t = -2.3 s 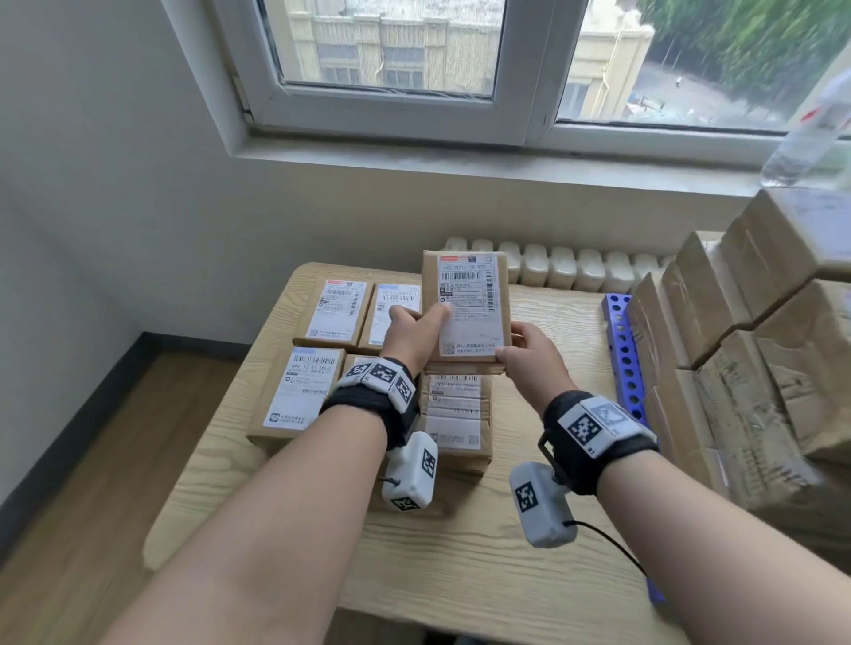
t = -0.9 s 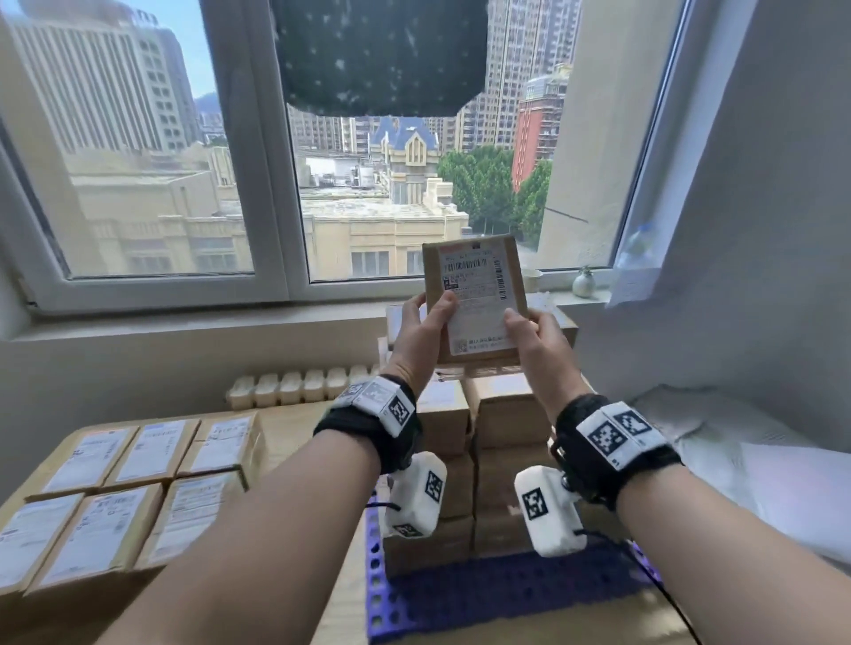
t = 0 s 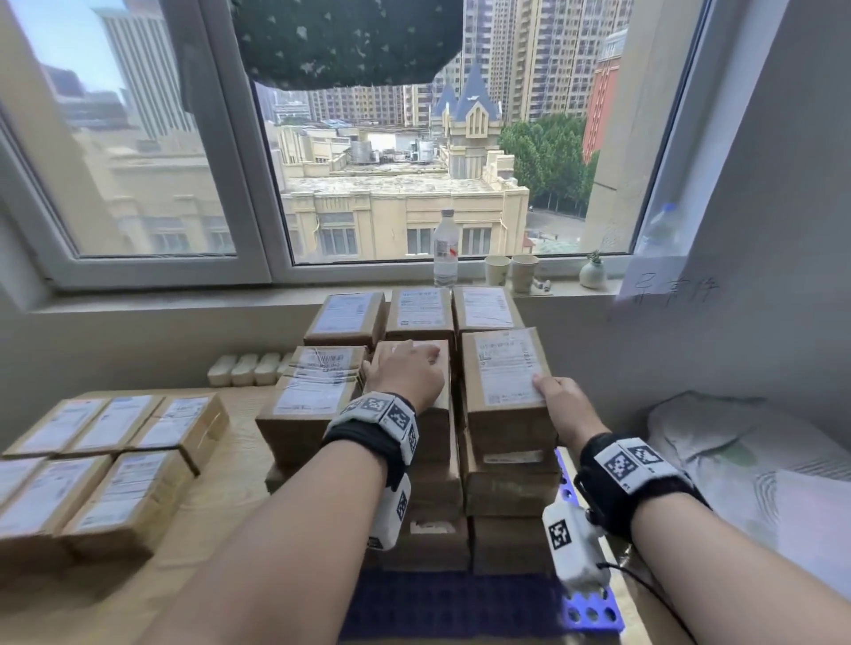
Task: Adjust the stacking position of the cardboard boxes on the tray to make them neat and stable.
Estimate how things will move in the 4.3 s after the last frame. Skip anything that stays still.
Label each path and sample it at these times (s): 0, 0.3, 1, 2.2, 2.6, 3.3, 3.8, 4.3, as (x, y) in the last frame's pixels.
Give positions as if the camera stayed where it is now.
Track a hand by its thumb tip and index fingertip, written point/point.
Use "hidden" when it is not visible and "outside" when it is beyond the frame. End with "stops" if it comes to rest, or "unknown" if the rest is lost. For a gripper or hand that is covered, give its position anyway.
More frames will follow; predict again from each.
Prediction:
cardboard box with shipping label: (13, 480) (13, 480) (13, 480) (13, 480) (13, 480) (13, 480) (13, 480) outside
left hand: (428, 364)/(438, 346) (428, 363)/(438, 344) (433, 362)/(433, 343) (70, 451)/(88, 426) outside outside outside outside
right hand: (528, 369)/(530, 386) (523, 377)/(524, 386) (460, 384)/(487, 355) (117, 452)/(132, 435) outside outside outside/(11, 478) outside/(4, 503)

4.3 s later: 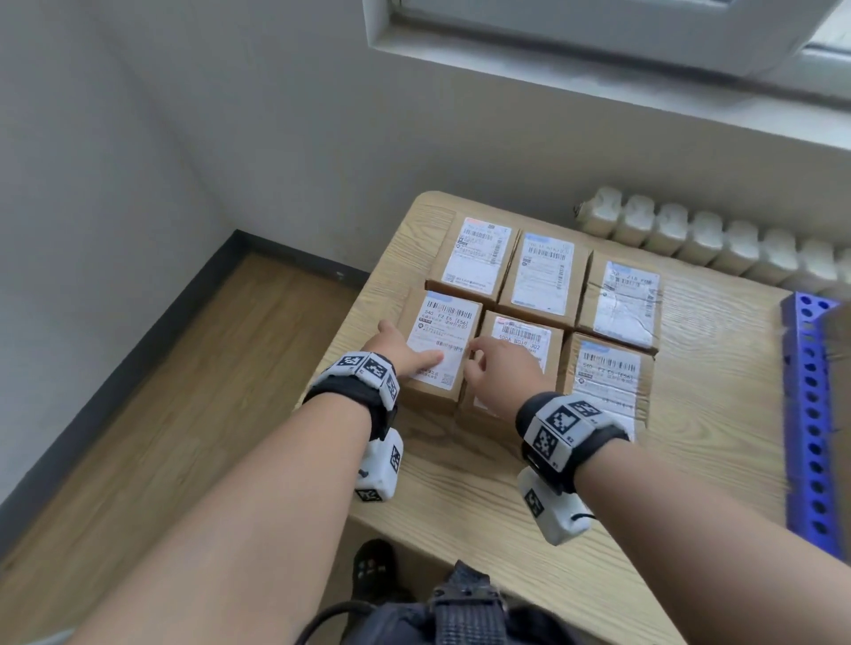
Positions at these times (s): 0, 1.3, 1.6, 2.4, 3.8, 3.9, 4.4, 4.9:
cardboard box with shipping label: (440, 343) (419, 363) (469, 356) outside outside outside outside outside
left hand: (437, 356)/(389, 329) (394, 321)/(396, 336) (436, 335)/(442, 338) outside outside outside outside outside
right hand: (470, 356)/(467, 355) (429, 336)/(455, 361) (485, 333)/(521, 362) outside outside outside outside outside

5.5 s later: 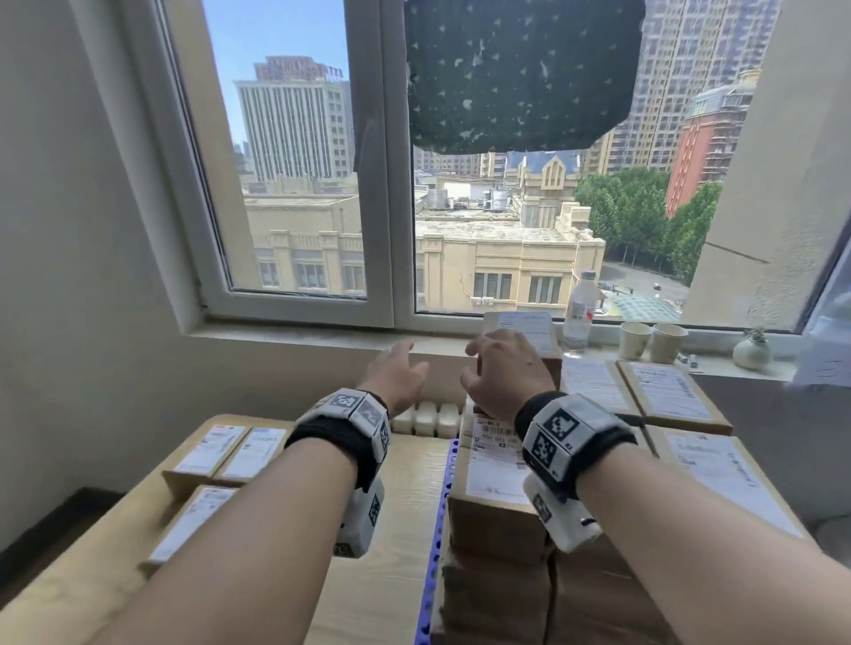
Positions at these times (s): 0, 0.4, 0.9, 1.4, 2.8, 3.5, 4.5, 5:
cardboard box with shipping label: (193, 525) (193, 525) (193, 525) (193, 525) (158, 552) (156, 580) (390, 509) (586, 424)
left hand: (423, 363)/(409, 343) (344, 413)/(340, 393) (193, 447)/(211, 426) (157, 486)/(169, 471) (147, 530)/(148, 538) (149, 529)/(150, 533) (344, 443)/(390, 446) (549, 338)/(550, 380)
right hand: (462, 365)/(468, 349) (364, 403)/(370, 386) (213, 454)/(229, 434) (180, 508)/(205, 489) (172, 540)/(195, 521) (179, 586)/(189, 566) (457, 506)/(470, 510) (660, 458)/(651, 421)

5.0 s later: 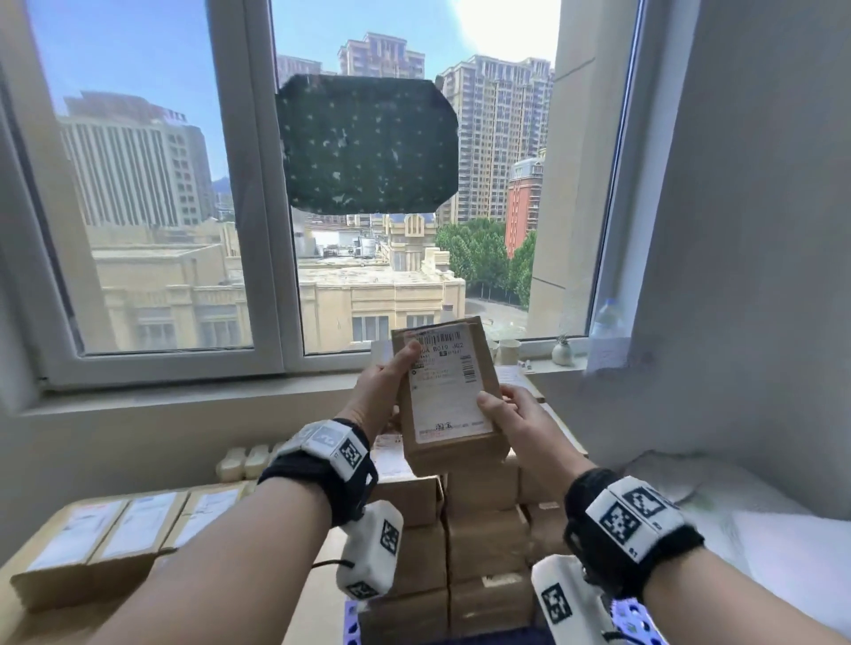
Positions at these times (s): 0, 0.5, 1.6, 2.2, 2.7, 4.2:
cardboard box with shipping label: (447, 391) (466, 317) (456, 356) (457, 357) stops
left hand: (418, 342)/(424, 373) (441, 290)/(440, 320) (438, 349)/(432, 342) (442, 346)/(437, 339) (429, 340)/(420, 334) (107, 535)/(113, 523)
right hand: (480, 392)/(482, 383) (485, 317)/(492, 323) (471, 346)/(475, 366) (469, 343)/(487, 344) (460, 330)/(465, 328) (155, 544)/(169, 532)

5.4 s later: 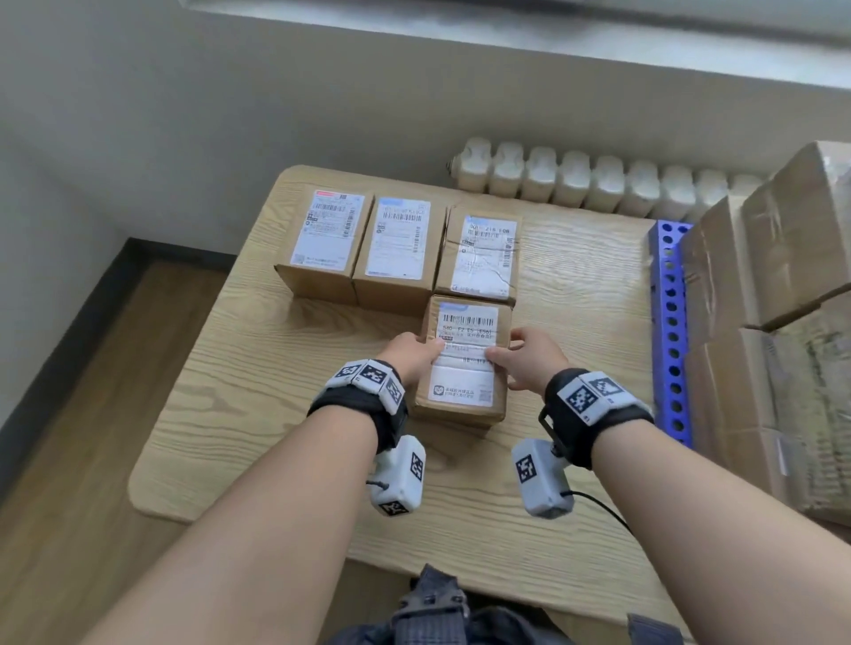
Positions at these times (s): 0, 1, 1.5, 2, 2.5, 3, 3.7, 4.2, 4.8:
cardboard box with shipping label: (465, 356) (485, 474) (659, 529) hidden hidden hidden outside outside outside
left hand: (443, 337)/(425, 351) (468, 448)/(449, 439) (740, 531)/(631, 434) unknown
right hand: (485, 350)/(497, 340) (516, 466)/(538, 441) (797, 541)/(761, 470) unknown

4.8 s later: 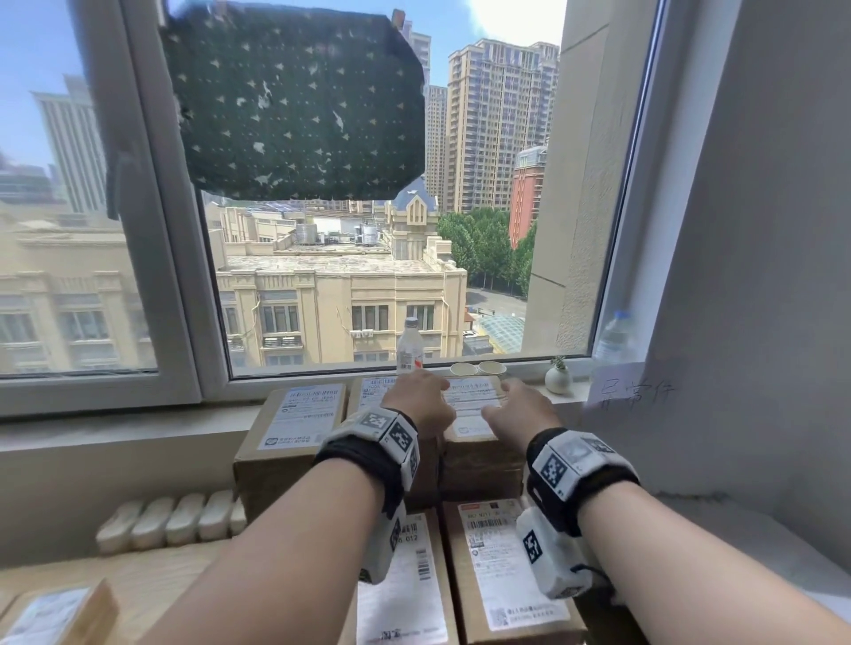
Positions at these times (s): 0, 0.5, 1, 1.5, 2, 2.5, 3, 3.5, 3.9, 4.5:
left hand: (445, 408)/(445, 382) (429, 451)/(428, 418) (285, 581)/(288, 521) outside outside outside outside outside outside outside
right hand: (486, 407)/(499, 388) (475, 448)/(477, 417) (327, 587)/(335, 529) outside outside outside outside outside outside outside

